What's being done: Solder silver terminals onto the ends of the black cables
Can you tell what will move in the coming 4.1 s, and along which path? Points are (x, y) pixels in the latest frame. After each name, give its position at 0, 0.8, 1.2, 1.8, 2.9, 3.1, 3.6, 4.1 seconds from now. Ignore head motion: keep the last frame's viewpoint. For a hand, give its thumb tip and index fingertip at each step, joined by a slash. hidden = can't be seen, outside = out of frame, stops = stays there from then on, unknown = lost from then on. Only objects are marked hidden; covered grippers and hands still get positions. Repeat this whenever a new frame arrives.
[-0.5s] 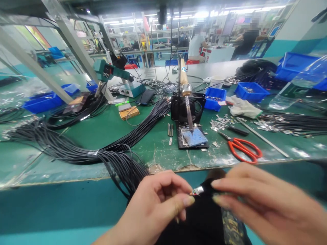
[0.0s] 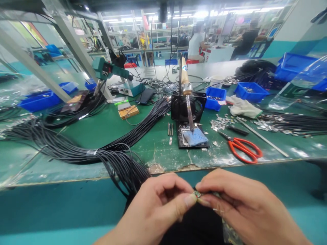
black cable with silver terminal: (197, 195) (195, 194) (194, 192) (191, 186) (184, 160) (186, 164) (195, 167) (199, 174)
blue sponge: (195, 137) (195, 137) (195, 137) (195, 137) (190, 143) (191, 146) (213, 140) (213, 140)
left hand: (201, 195)/(199, 203) (198, 191)/(199, 200) (196, 190)/(198, 199) (194, 186)/(192, 194) (193, 172)/(180, 142) (194, 175)/(181, 145) (200, 172)/(193, 174) (202, 171)/(200, 183)
right hand: (202, 196)/(198, 195) (210, 193)/(197, 198) (213, 196)/(197, 200) (207, 137)/(209, 141) (196, 141)/(200, 151) (197, 143)/(200, 153) (217, 162)/(212, 156) (203, 174)/(196, 169)

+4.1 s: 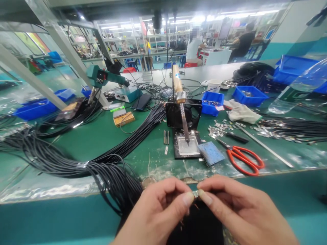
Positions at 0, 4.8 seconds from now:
black cable with silver terminal: (195, 194) (188, 151)
left hand: (197, 193)/(196, 205) (189, 149)/(187, 157)

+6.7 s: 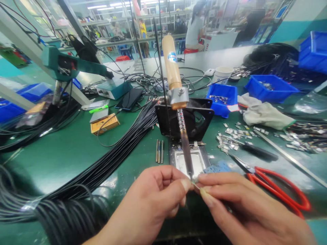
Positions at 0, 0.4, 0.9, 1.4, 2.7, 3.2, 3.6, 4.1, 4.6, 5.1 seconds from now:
black cable with silver terminal: (193, 183) (192, 182) (192, 182) (193, 182) outside outside outside outside outside outside
left hand: (193, 179)/(187, 197) (197, 178)/(188, 195) (194, 177)/(188, 193) (193, 179)/(188, 195) outside outside outside outside outside outside

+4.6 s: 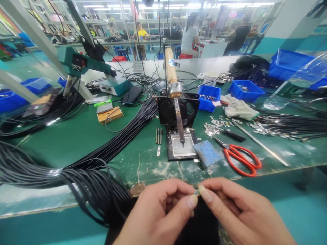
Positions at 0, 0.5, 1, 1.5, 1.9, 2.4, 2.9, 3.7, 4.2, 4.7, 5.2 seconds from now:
black cable with silver terminal: (197, 193) (198, 195) (200, 202) (201, 215) (203, 218) (204, 219) (204, 217) (202, 211) (202, 211) (199, 205) (201, 207)
left hand: (200, 198)/(201, 203) (203, 197)/(201, 213) (199, 199)/(203, 216) (195, 208)/(199, 240) (197, 208)/(196, 238) (197, 209)/(196, 237) (198, 209)/(198, 236) (196, 206)/(201, 229) (196, 205)/(202, 227) (193, 201)/(198, 224) (194, 202)/(201, 225)
right hand: (201, 195)/(196, 188) (202, 199)/(197, 197) (225, 201)/(208, 196) (233, 217)/(200, 215) (235, 223)/(210, 230) (233, 221)/(206, 224) (227, 210)/(204, 218) (239, 204)/(201, 209) (237, 203)/(207, 221) (232, 208)/(202, 207) (226, 195)/(200, 201)

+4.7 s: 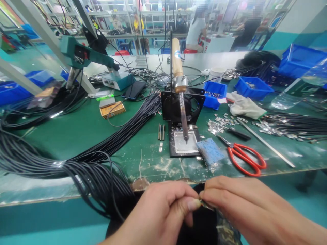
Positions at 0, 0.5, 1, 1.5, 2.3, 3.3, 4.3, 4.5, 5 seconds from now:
black cable with silver terminal: (202, 202) (203, 204) (205, 205) (202, 199) (198, 195) (197, 192) (199, 196) stops
left hand: (195, 198)/(200, 220) (195, 199)/(202, 221) (198, 201)/(204, 223) (197, 194)/(200, 215) (197, 195)/(201, 203) (199, 195)/(200, 206) (200, 196)/(202, 210) (200, 198)/(202, 212) (199, 198)/(200, 214)
right hand: (237, 207)/(204, 204) (230, 193)/(202, 198) (238, 198)/(204, 206) (229, 192)/(212, 190) (227, 206)/(203, 197) (221, 212)/(202, 194) (231, 220)/(203, 199) (234, 219)/(204, 199) (231, 218)/(202, 202)

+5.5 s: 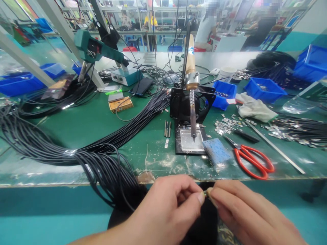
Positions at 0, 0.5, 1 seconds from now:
left hand: (207, 193)/(206, 208) (209, 190)/(208, 205) (217, 196)/(210, 206)
right hand: (228, 206)/(211, 195) (211, 193)/(205, 201) (214, 195)/(211, 205)

